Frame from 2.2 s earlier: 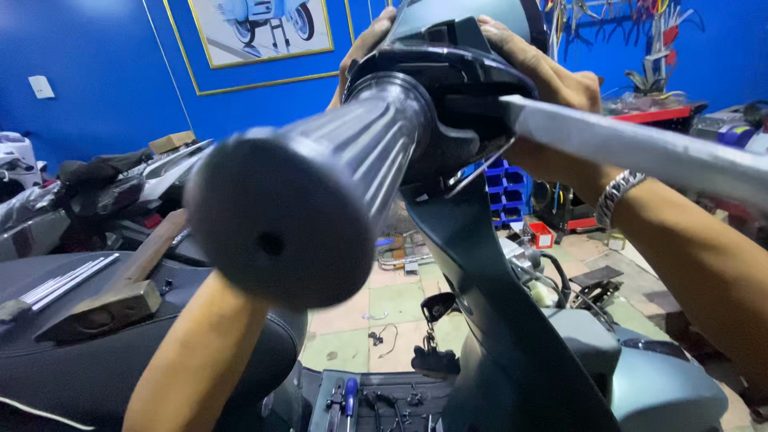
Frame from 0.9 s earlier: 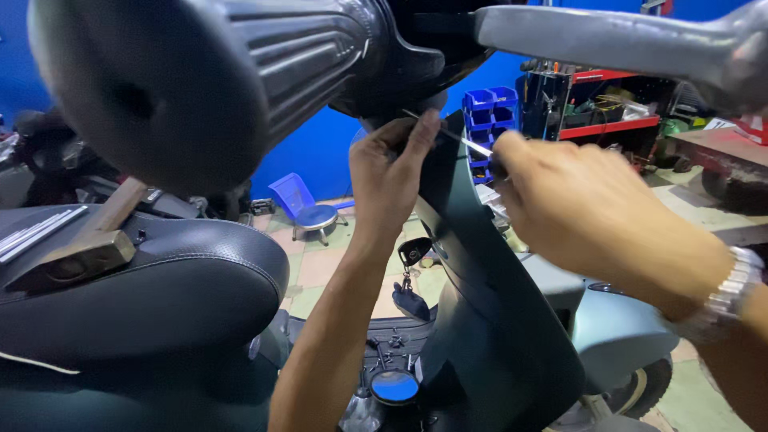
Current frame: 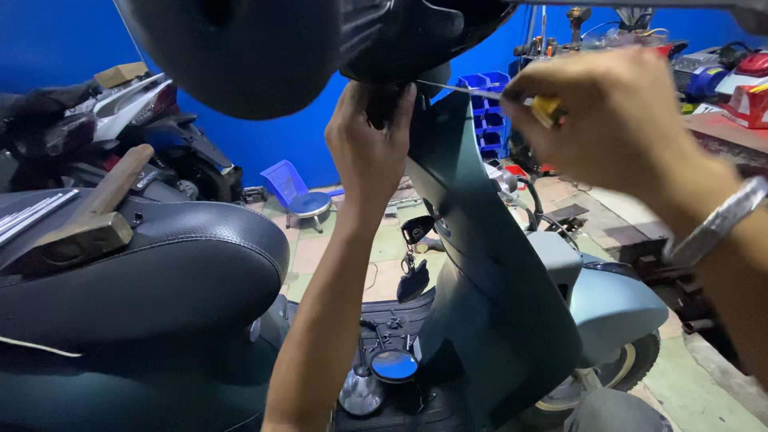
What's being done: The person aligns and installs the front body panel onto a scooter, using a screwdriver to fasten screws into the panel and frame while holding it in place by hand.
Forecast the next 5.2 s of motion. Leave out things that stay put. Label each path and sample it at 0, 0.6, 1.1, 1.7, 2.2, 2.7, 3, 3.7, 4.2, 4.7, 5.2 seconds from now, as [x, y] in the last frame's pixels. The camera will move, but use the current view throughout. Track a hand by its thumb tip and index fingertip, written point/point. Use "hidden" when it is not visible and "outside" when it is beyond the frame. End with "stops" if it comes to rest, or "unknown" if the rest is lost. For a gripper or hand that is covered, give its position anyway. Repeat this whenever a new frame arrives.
yellow-handled screwdriver: [516, 101] [482, 108] [412, 172] [408, 174] [421, 170] [427, 148] [358, 150] [405, 165] [442, 177] [399, 181] [393, 170]
scooter handlebar with teal and black cover: [414, 30] [398, 32] [400, 52] [411, 62] [396, 86] [405, 87] [397, 73] [401, 51] [408, 60] stops
left hand: [408, 85]/[388, 73] [402, 84]/[355, 43] [401, 75]/[347, 28] [406, 87]/[360, 38] [401, 88]/[363, 54] [406, 83]/[352, 43] [377, 136]/[380, 108] [399, 79]/[315, 27] [390, 116]/[390, 120] [397, 119]/[405, 120] [386, 108]/[395, 113]
right hand: [509, 107]/[517, 101] [486, 123]/[502, 133] [396, 182]/[388, 183] [414, 181]/[395, 193] [420, 167]/[398, 180] [422, 138]/[415, 159] [362, 133]/[347, 136] [493, 194]/[487, 225] [435, 173]/[426, 195] [396, 177]/[383, 187] [384, 164]/[375, 180]

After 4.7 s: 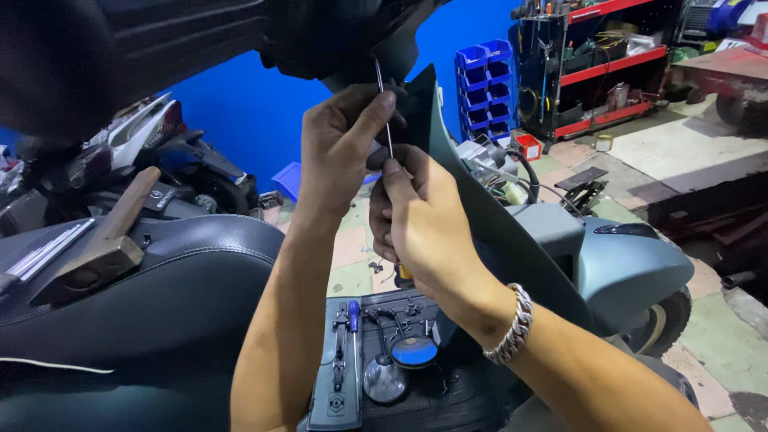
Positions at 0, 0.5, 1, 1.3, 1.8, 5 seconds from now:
yellow-handled screwdriver: [391, 162] [383, 150] [384, 160] [457, 113] [556, 30] [388, 345]
scooter handlebar with teal and black cover: [348, 34] [348, 34] [360, 38] [351, 42] [345, 45] outside
left hand: [385, 97]/[395, 97] [373, 86]/[385, 91] [375, 79]/[356, 67] [376, 71]/[313, 31] [363, 88]/[340, 62] [334, 85]/[315, 69]
right hand: [387, 158]/[375, 171] [374, 146]/[366, 164] [383, 154]/[369, 156] [434, 98]/[445, 121] [499, 50]/[511, 46] unknown

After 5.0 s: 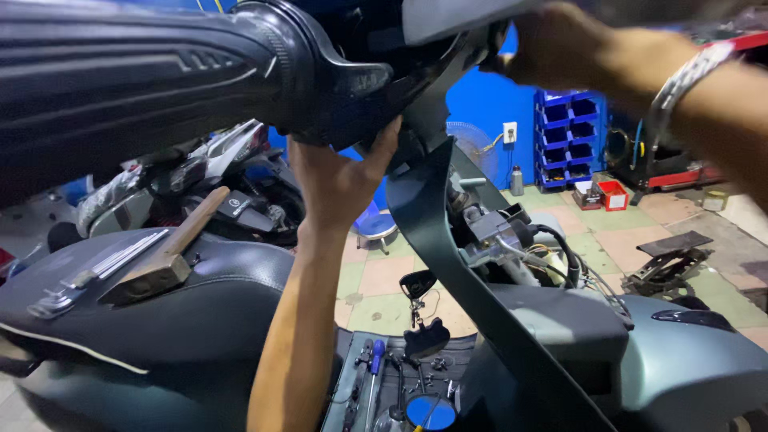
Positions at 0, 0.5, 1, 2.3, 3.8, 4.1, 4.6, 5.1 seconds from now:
scooter handlebar with teal and black cover: [384, 60] [398, 25] [386, 19] [379, 29] outside outside [438, 68] [445, 82]
left hand: [398, 125]/[379, 108] [363, 148]/[351, 129] [361, 147]/[354, 129] [332, 192]/[306, 165] [367, 72]/[359, 35] [299, 60]/[291, 16] [441, 253]/[307, 81] [317, 158]/[269, 97]

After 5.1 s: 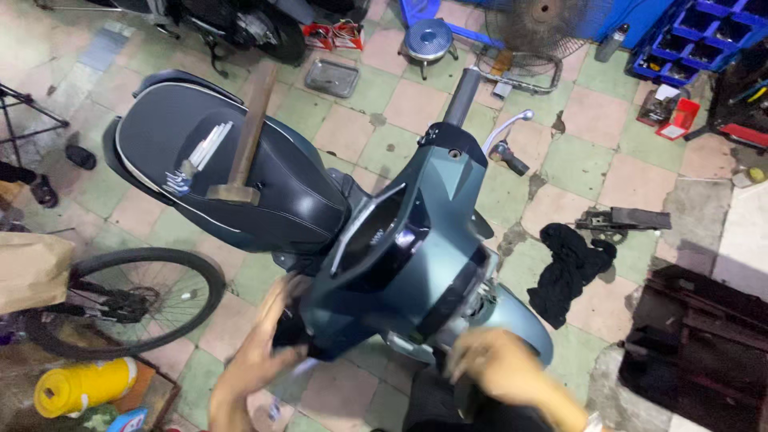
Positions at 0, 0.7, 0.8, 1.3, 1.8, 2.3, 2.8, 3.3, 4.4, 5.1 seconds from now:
scooter handlebar with teal and black cover: [402, 252] [430, 235] [427, 218] [442, 204] [441, 215] [431, 232] [418, 249] [418, 244] [391, 256] [375, 260]
left hand: [310, 342]/[293, 275] [443, 155]/[440, 167] [438, 152]/[434, 164] [447, 145]/[431, 168] [435, 135]/[420, 159] [441, 200]/[399, 181] [372, 328]/[348, 328] [320, 346]/[322, 317] [316, 338]/[315, 328] [330, 345]/[331, 321]
right hand: [467, 358]/[458, 362] [456, 170]/[442, 180] [452, 171]/[442, 171] [455, 154]/[458, 148] [472, 153]/[450, 170] [476, 149]/[446, 163] [469, 176]/[445, 180] [363, 332]/[294, 284] [303, 292]/[332, 284] [320, 310]/[315, 303]

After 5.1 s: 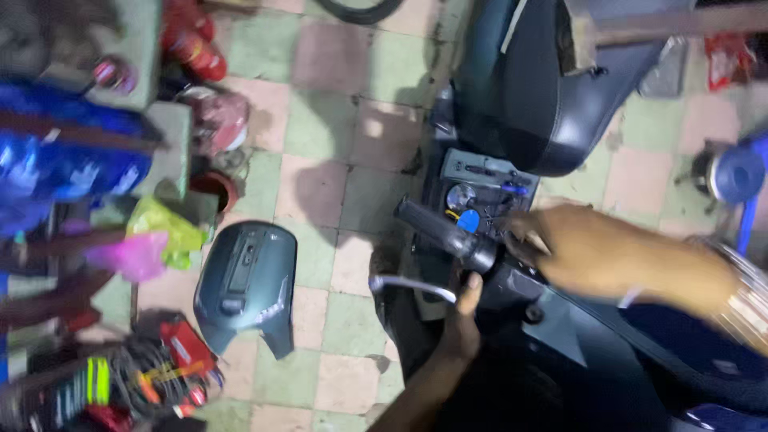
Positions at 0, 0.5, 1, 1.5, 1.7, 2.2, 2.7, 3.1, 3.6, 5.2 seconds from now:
scooter handlebar with teal and black cover: [654, 354] [634, 380] [649, 401] [538, 340] [486, 309] [475, 318] [475, 324] [499, 327] [483, 290] hidden
left hand: [479, 279]/[498, 262] [458, 336]/[469, 287] [445, 310]/[487, 275] [487, 258]/[529, 244] [499, 257]/[535, 254] [508, 290]/[525, 316] [473, 303]/[495, 312] [475, 295]/[499, 302] [471, 271]/[519, 254] unknown
right hand: [525, 257]/[518, 236] [480, 343]/[530, 294] [463, 323]/[523, 332] [469, 308]/[493, 367] [450, 321]/[451, 357] [418, 344]/[463, 358] [462, 336]/[475, 336] [491, 344]/[494, 356] [442, 294]/[446, 330] [531, 409]/outside

